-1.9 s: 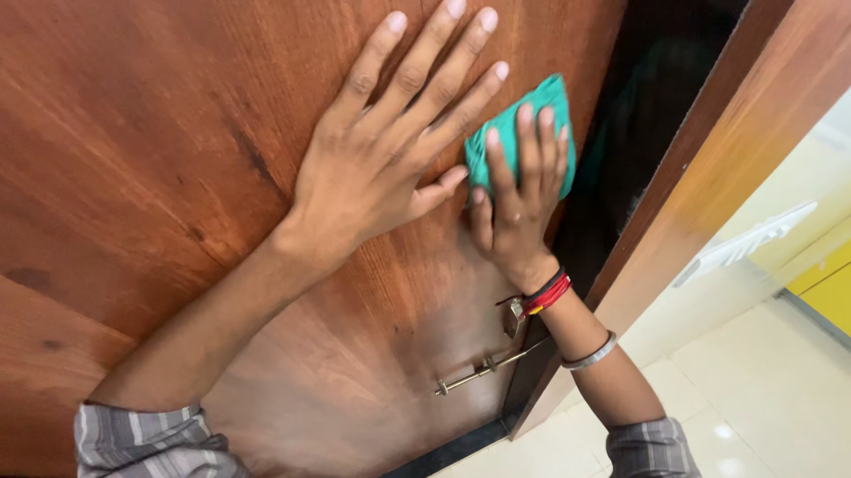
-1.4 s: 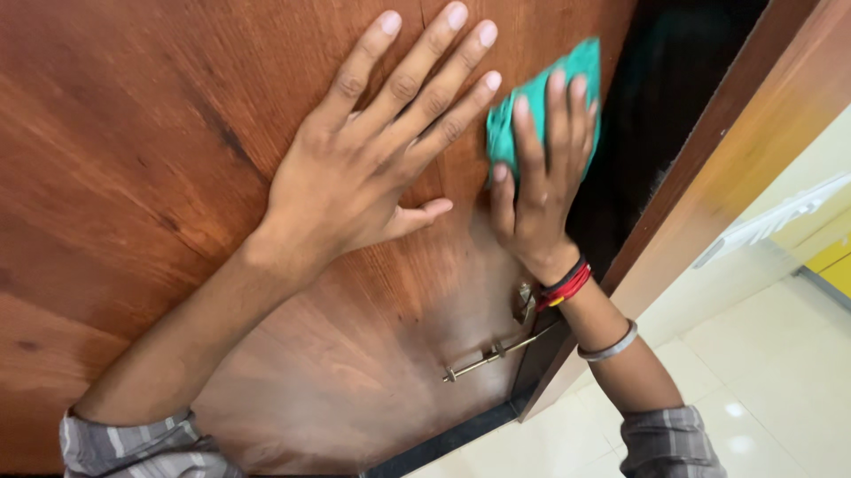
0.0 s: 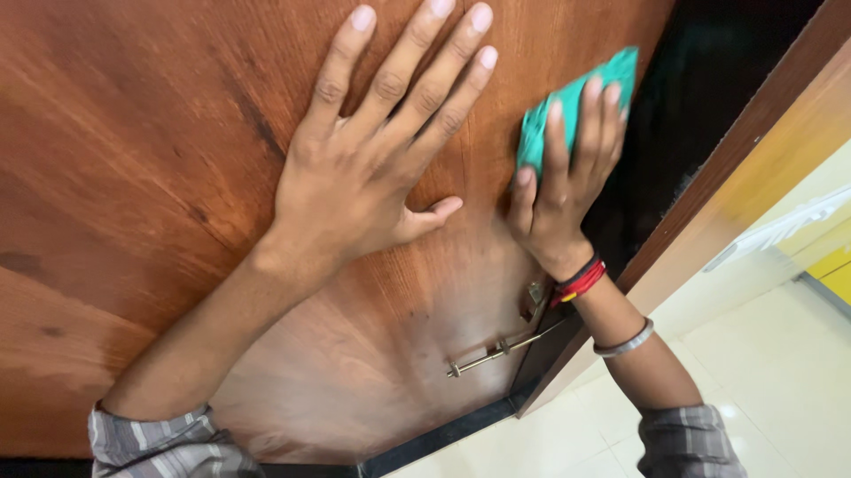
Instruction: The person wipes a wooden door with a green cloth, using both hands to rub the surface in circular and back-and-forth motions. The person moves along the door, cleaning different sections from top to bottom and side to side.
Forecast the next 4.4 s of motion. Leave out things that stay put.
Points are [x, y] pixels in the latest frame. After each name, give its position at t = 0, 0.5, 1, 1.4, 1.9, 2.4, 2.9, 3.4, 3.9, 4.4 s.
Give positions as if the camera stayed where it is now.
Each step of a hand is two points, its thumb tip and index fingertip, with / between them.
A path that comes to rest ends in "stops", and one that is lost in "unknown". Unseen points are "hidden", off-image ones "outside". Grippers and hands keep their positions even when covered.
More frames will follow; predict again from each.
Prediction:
green cloth: [576, 116] [520, 177] [446, 180] [486, 190] [400, 265] [337, 258] [381, 265] [324, 307] [251, 230] [301, 223]
left hand: [458, 203]/[485, 49] [429, 214]/[436, 109] [341, 279]/[311, 242] [296, 310]/[242, 277] [291, 317]/[218, 280] [279, 317]/[217, 290] [229, 329]/[182, 299] [228, 330]/[183, 297] [218, 329]/[150, 300] [144, 347]/[56, 318]
right hand: [527, 168]/[557, 104] [478, 216]/[483, 172] [402, 222]/[406, 170] [433, 213]/[453, 160] [359, 297]/[348, 270] [300, 292]/[280, 258] [335, 287]/[346, 243] [285, 337]/[269, 304] [206, 280]/[188, 220] [267, 253]/[257, 196]

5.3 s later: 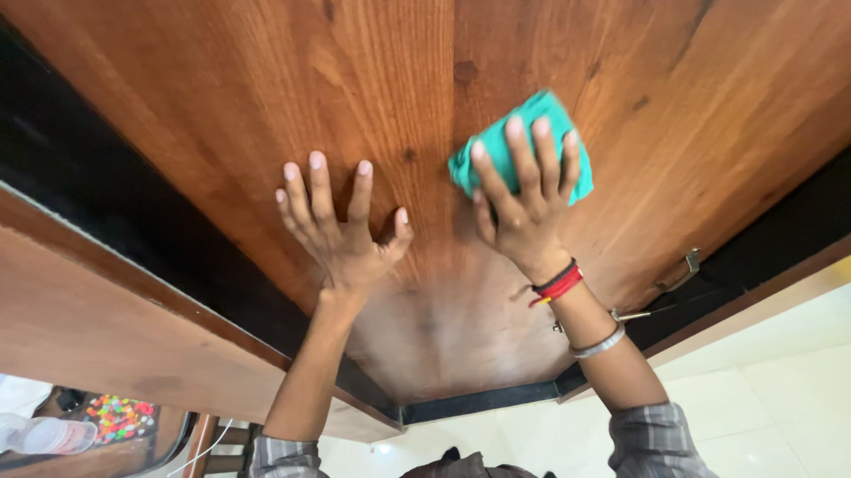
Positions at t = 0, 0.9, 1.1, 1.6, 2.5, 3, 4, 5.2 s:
green cloth: [524, 154] [515, 224] [561, 182] [485, 228] [478, 232] [369, 230] [342, 160] [307, 269]
left hand: [401, 205]/[365, 163] [363, 229]/[323, 189] [361, 233]/[319, 193] [356, 242]/[310, 204] [352, 249]/[306, 215] [343, 242]/[309, 214] [209, 328]/[123, 316] [153, 366]/[44, 331]
right hand: [479, 187]/[475, 147] [474, 245]/[470, 210] [509, 197]/[527, 147] [445, 242]/[447, 205] [429, 241]/[441, 199] [329, 256]/[312, 218] [290, 185]/[279, 123] [287, 299]/[242, 267]

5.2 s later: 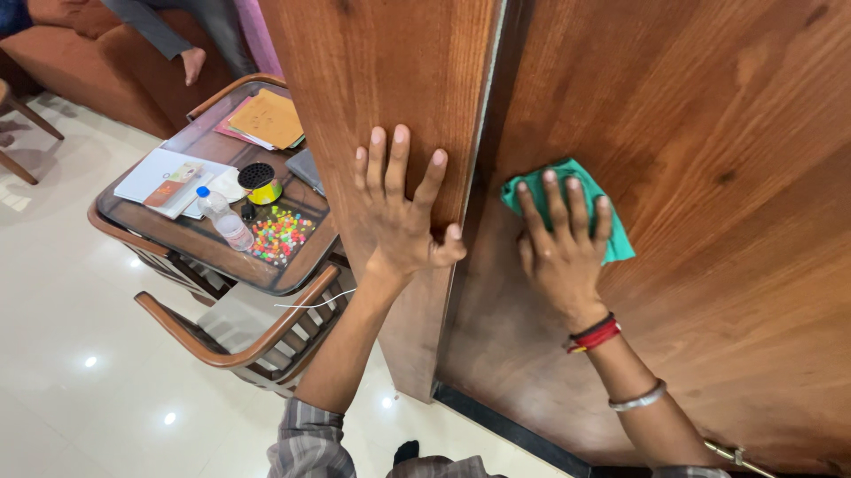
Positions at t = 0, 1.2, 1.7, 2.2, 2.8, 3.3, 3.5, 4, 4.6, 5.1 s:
green cloth: [569, 212] [657, 101] [570, 209] [580, 146] [798, 145] [566, 215] [658, 205] [738, 229] [718, 224] [745, 227]
left hand: [459, 217]/[438, 151] [469, 214]/[443, 154] [468, 212]/[442, 150] [463, 212]/[439, 153] [453, 217]/[428, 159] [464, 216]/[430, 160] [462, 210]/[427, 160] [511, 233]/[516, 194] [619, 214]/[639, 161] [619, 216]/[624, 162]
right hand: [529, 227]/[522, 183] [576, 117]/[605, 50] [534, 225]/[518, 183] [533, 173]/[531, 116] [700, 138]/[777, 83] [531, 237]/[515, 193] [596, 213]/[607, 174] [671, 232]/[696, 190] [655, 234]/[659, 198] [677, 231]/[687, 198]

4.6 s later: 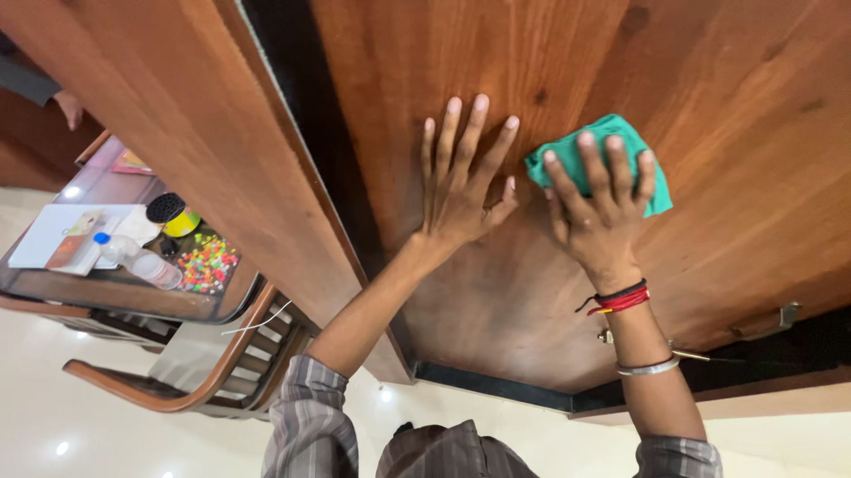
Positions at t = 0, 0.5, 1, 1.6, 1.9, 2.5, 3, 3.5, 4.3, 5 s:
green cloth: [601, 167] [623, 164] [671, 126] [507, 146] [490, 183] [385, 144] [453, 200] [360, 120] [438, 123] [438, 100]
left hand: [512, 177]/[510, 122] [514, 178]/[501, 126] [517, 187]/[488, 135] [558, 187]/[550, 144] [542, 219]/[536, 180] [434, 168]/[384, 129] [482, 225]/[476, 188] [413, 146]/[363, 93] [498, 155]/[452, 101] [495, 132]/[445, 75]
right hand: [551, 188]/[546, 153] [569, 181]/[568, 148] [606, 151]/[627, 94] [648, 161]/[638, 120] [620, 164]/[627, 111] [610, 170]/[620, 118] [659, 163]/[693, 107] [632, 153]/[668, 86] [631, 154]/[646, 90] [627, 161]/[641, 104]

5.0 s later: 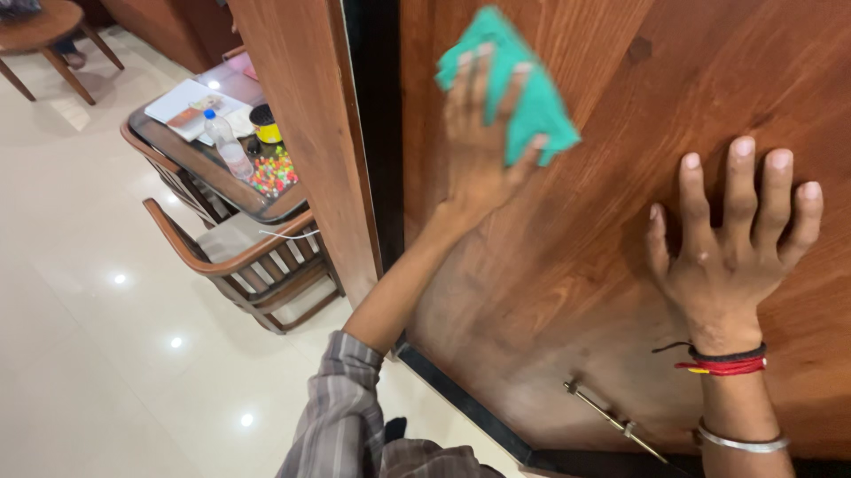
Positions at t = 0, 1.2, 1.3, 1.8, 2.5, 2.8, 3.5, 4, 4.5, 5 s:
green cloth: [507, 88] [595, 174] [627, 151] [537, 134] [467, 122] [450, 12] [538, 76] [499, 213] [465, 141] [544, 111]
left hand: [546, 136]/[520, 67] [620, 228]/[640, 175] [646, 215]/[674, 161] [573, 190]/[564, 119] [509, 170]/[488, 100] [501, 85]/outside [570, 157]/[580, 77] [527, 252]/[533, 210] [508, 184]/[482, 127] [576, 177]/[582, 113]
right hand: [660, 210]/[693, 159] [660, 211]/[688, 163] [668, 212]/[689, 164] [684, 214]/[698, 167] [678, 218]/[690, 174] [676, 220]/[691, 176] [676, 224]/[685, 181] [675, 220]/[683, 174] [674, 221]/[681, 176] [720, 247]/[708, 201]

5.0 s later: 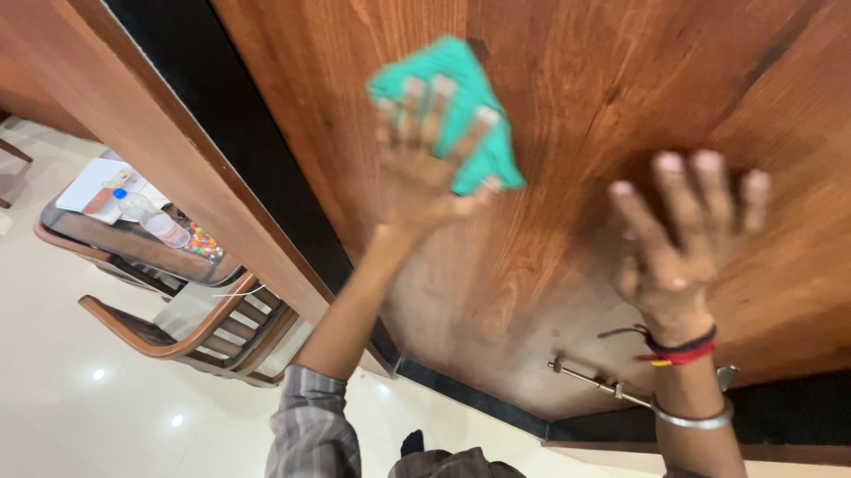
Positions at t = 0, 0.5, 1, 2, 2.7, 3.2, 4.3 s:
green cloth: [447, 116] [491, 199] [453, 173] [566, 177] [588, 162] [555, 188] [743, 104]
left hand: [495, 174]/[482, 112] [527, 242]/[527, 198] [503, 210]/[470, 160] [606, 225]/[610, 170] [623, 221]/[639, 166] [597, 231]/[602, 179] [734, 196]/[800, 125]
right hand: [637, 224]/[617, 180] [680, 233]/[700, 183] [684, 230]/[699, 184] [703, 219]/[697, 175] [702, 223]/[699, 178] [766, 243]/[782, 200] [836, 268]/outside

